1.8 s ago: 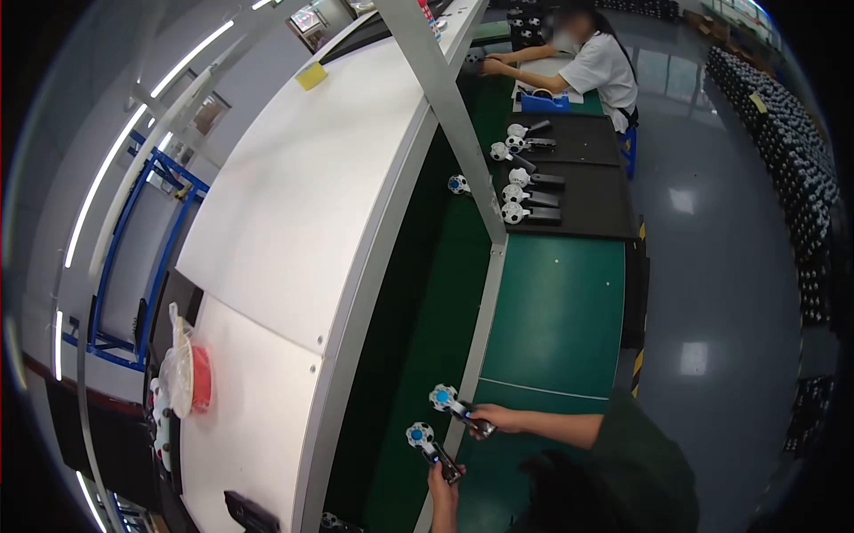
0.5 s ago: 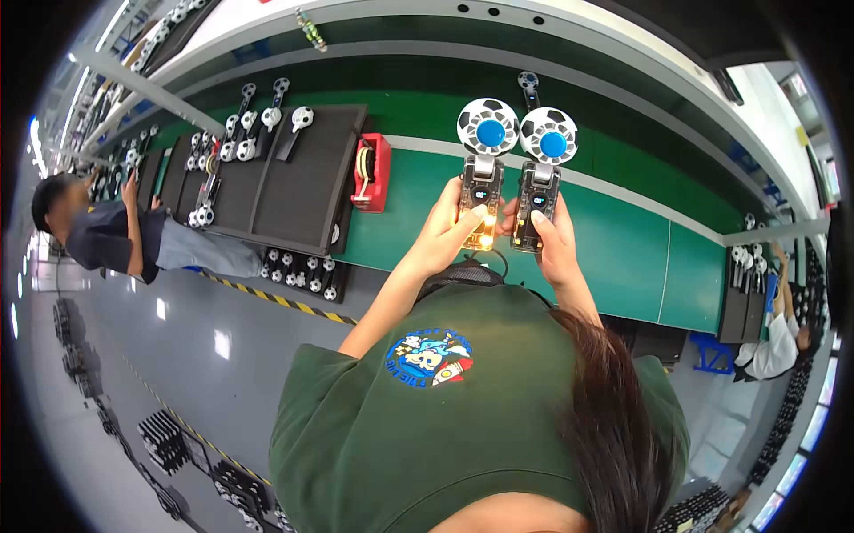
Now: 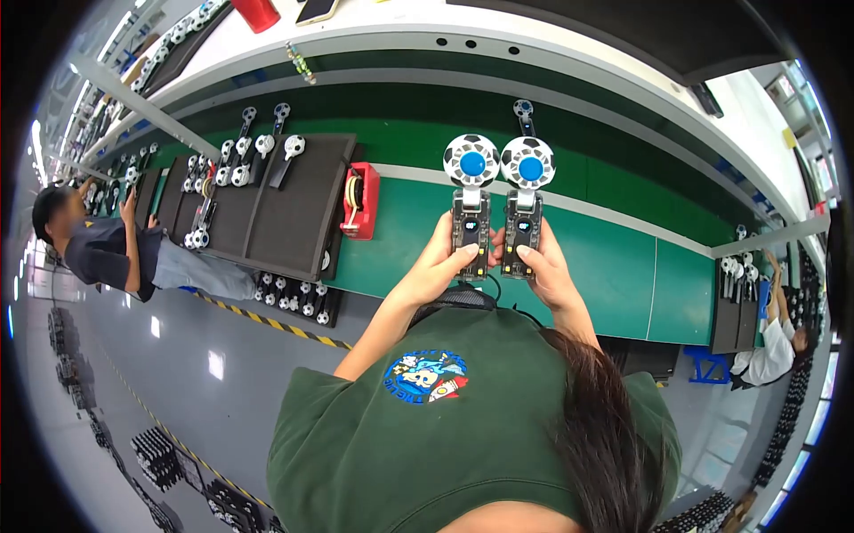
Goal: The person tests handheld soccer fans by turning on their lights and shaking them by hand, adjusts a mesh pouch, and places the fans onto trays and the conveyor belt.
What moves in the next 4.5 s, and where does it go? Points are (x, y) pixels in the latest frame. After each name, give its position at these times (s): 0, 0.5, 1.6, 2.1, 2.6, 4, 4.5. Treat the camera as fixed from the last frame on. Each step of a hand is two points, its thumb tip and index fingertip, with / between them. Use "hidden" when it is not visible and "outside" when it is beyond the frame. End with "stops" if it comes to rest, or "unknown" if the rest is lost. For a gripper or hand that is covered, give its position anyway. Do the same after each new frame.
soccer ball handheld fan: (471, 200) (466, 189) (405, 158) (372, 134) stops
soccer ball handheld fan: (524, 203) (534, 197) (558, 167) (517, 124) stops
soccer ball handheld fan: (524, 116) (524, 116) (524, 116) (563, 124) (476, 188) (392, 220) (392, 220)
left hand: (475, 247)/(479, 217) (475, 235)/(472, 201) (396, 165)/(387, 158) (438, 180)/(434, 183) (386, 295)/(387, 292) (242, 279)/(246, 275) (243, 274)/(246, 271)
right hand: (520, 247)/(515, 216) (524, 244)/(520, 208) (556, 178)/(558, 174) (562, 140)/(574, 135) (469, 207)/(486, 197) (254, 271)/(251, 268) (271, 260)/(272, 261)

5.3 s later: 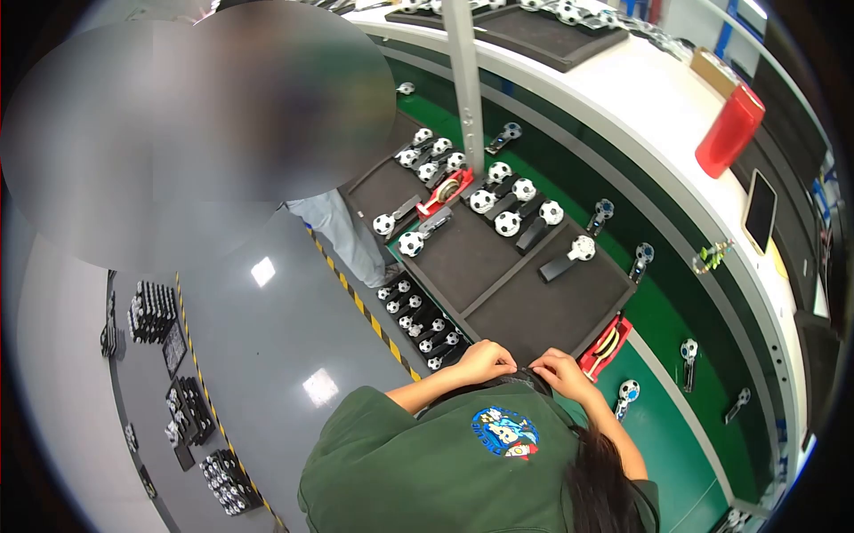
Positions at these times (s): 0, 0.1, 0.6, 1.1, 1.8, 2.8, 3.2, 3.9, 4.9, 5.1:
soccer ball handheld fan: (626, 398) (626, 398) (632, 394) (631, 394) (582, 297) (532, 267) (514, 239) (484, 245) (489, 279) (486, 281)
soccer ball handheld fan: (642, 261) (642, 261) (642, 261) (642, 261) (662, 292) (674, 292) (553, 257) (523, 269) (538, 289) (537, 291)
left hand: (510, 372)/(510, 368) (510, 368)/(509, 365) (543, 357)/(537, 354) (586, 389)/(583, 389) (580, 323)/(579, 326) (528, 292)/(533, 286) (506, 268)/(514, 262) (474, 274)/(481, 269) (482, 310)/(491, 296) (482, 313)/(491, 299)
right hand: (541, 371)/(535, 368) (554, 371)/(550, 369) (619, 400)/(634, 398) (631, 384)/(631, 385) (667, 301)/(667, 305) (665, 304)/(663, 306) (552, 282)/(550, 273) (507, 297)/(515, 281) (528, 325)/(531, 300) (528, 326)/(529, 301)

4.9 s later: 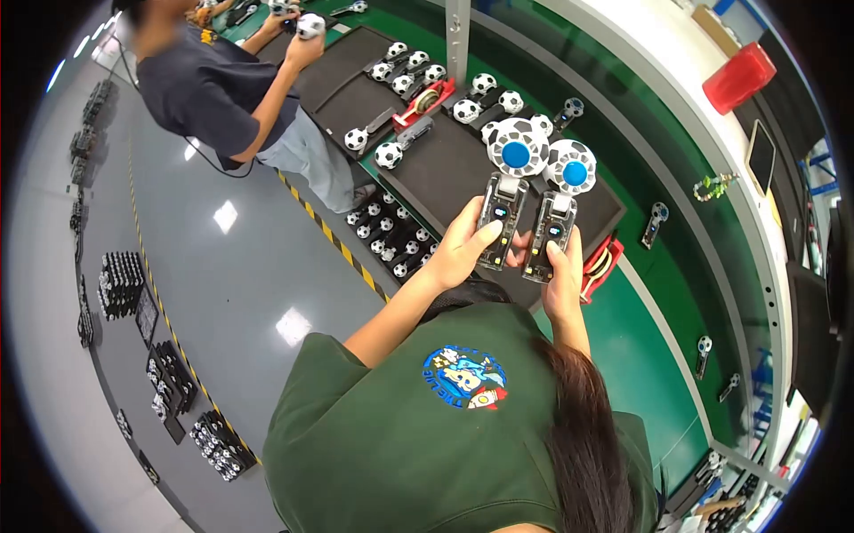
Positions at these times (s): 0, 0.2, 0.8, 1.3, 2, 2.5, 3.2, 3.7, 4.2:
soccer ball handheld fan: (507, 188) (505, 189) (477, 193) (402, 201) (106, 405) (624, 303) (545, 210) (552, 167) (620, 241)
soccer ball handheld fan: (559, 205) (558, 207) (559, 207) (560, 199) (809, 367) (675, 322) (687, 263) stops
soccer ball handheld fan: (654, 224) (654, 224) (654, 224) (654, 224) (654, 224) (654, 224) (689, 268) (689, 285) (638, 315)
left hand: (497, 227)/(504, 210) (497, 231)/(505, 213) (476, 247)/(480, 216) (430, 261)/(413, 212) (94, 366)/(91, 326) (628, 254)/(617, 221) (590, 181)/(591, 163) (559, 161)/(556, 147) (618, 256)/(627, 233)
right hand: (549, 247)/(548, 218) (550, 248)/(547, 219) (543, 264)/(542, 223) (539, 263)/(538, 209) (807, 376)/(815, 336) (706, 318)/(718, 304) (667, 255)/(673, 264) (670, 294)/(672, 301) (626, 300)/(648, 284)

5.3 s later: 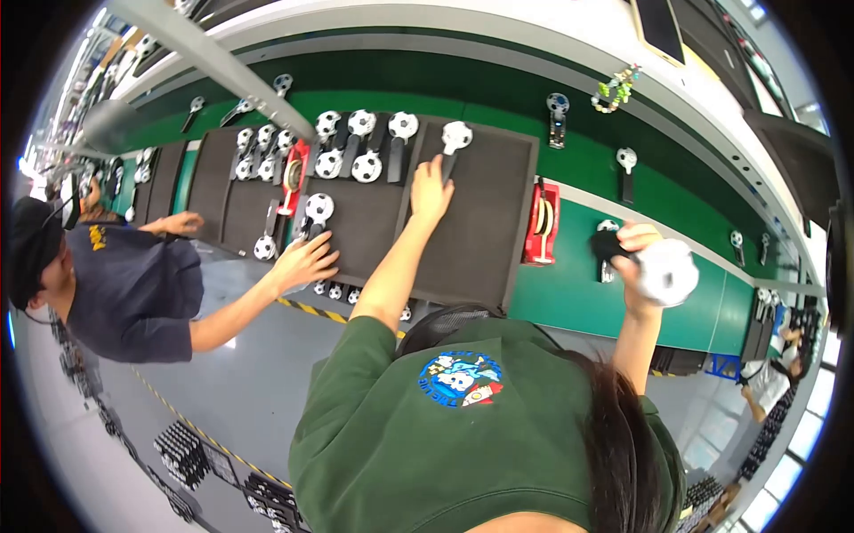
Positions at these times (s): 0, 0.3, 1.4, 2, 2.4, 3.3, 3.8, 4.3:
soccer ball handheld fan: (646, 263) (613, 207) (551, 217) (499, 254) (494, 273) (482, 281) (497, 280) (505, 280)
soccer ball handheld fan: (607, 247) (607, 247) (607, 247) (599, 241) (564, 268) (542, 292) (549, 295) (559, 302)
soccer ball handheld fan: (452, 147) (441, 142) (424, 144) stops
left hand: (448, 183)/(438, 160) (434, 173)/(425, 160) (561, 229)/(556, 223) (505, 275)/(503, 259) (503, 302)/(503, 273) (486, 326)/(488, 281) (499, 327)/(501, 275) (505, 328)/(508, 273)
right hand: (620, 253)/(633, 245) (597, 206)/(604, 197) (567, 258)/(567, 234) (589, 250)/(589, 247) (569, 293)/(550, 274) (532, 326)/(527, 293) (541, 330)/(537, 292) (544, 339)/(546, 298)

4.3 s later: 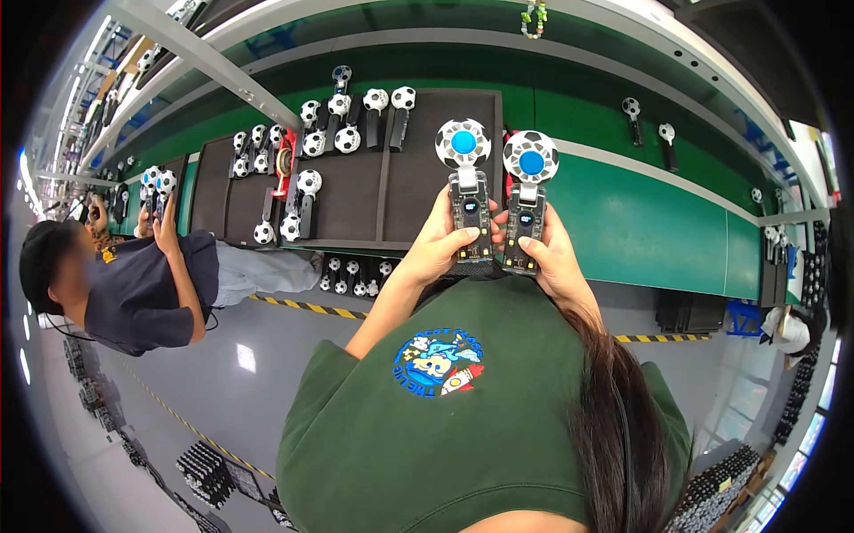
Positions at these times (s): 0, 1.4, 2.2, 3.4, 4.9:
soccer ball handheld fan: (467, 185) (179, 348) (331, 206) (601, 203) (435, 140)
soccer ball handheld fan: (527, 197) (768, 251) (574, 70) stops
left hand: (476, 235)/(472, 182) (183, 297)/(172, 264) (307, 233)/(292, 226) (404, 249)/(404, 236) (382, 228)/(375, 215)
right hand: (521, 242)/(517, 203) (754, 230)/(740, 190) (494, 102)/(494, 99) (611, 189)/(598, 187) (416, 143)/(417, 139)

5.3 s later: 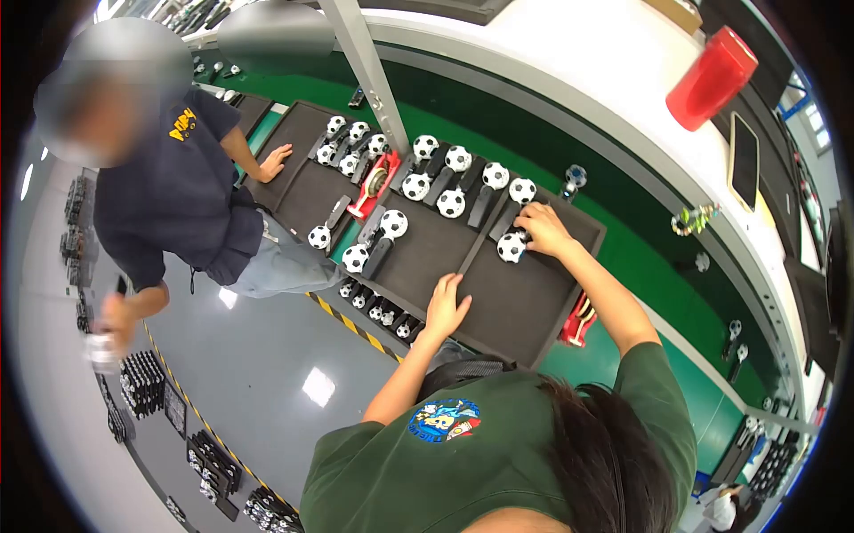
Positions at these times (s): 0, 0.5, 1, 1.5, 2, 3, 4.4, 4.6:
soccer ball handheld fan: (572, 183) (583, 188) (611, 180) (596, 305) (520, 235) (505, 227) (602, 346) (609, 348)
left hand: (466, 300)/(460, 276) (466, 305)/(459, 277) (469, 309)/(462, 281) (473, 310)/(462, 282) (462, 290)/(452, 263) (462, 290)/(450, 263) (485, 335)/(481, 306) (484, 334)/(480, 305)
right hand: (529, 241)/(521, 225) (568, 200)/(573, 201) (610, 192)/(600, 191) (595, 326)/(585, 312) (515, 270)/(514, 254) (499, 267)/(499, 249) (598, 370)/(588, 346) (601, 369)/(590, 348)

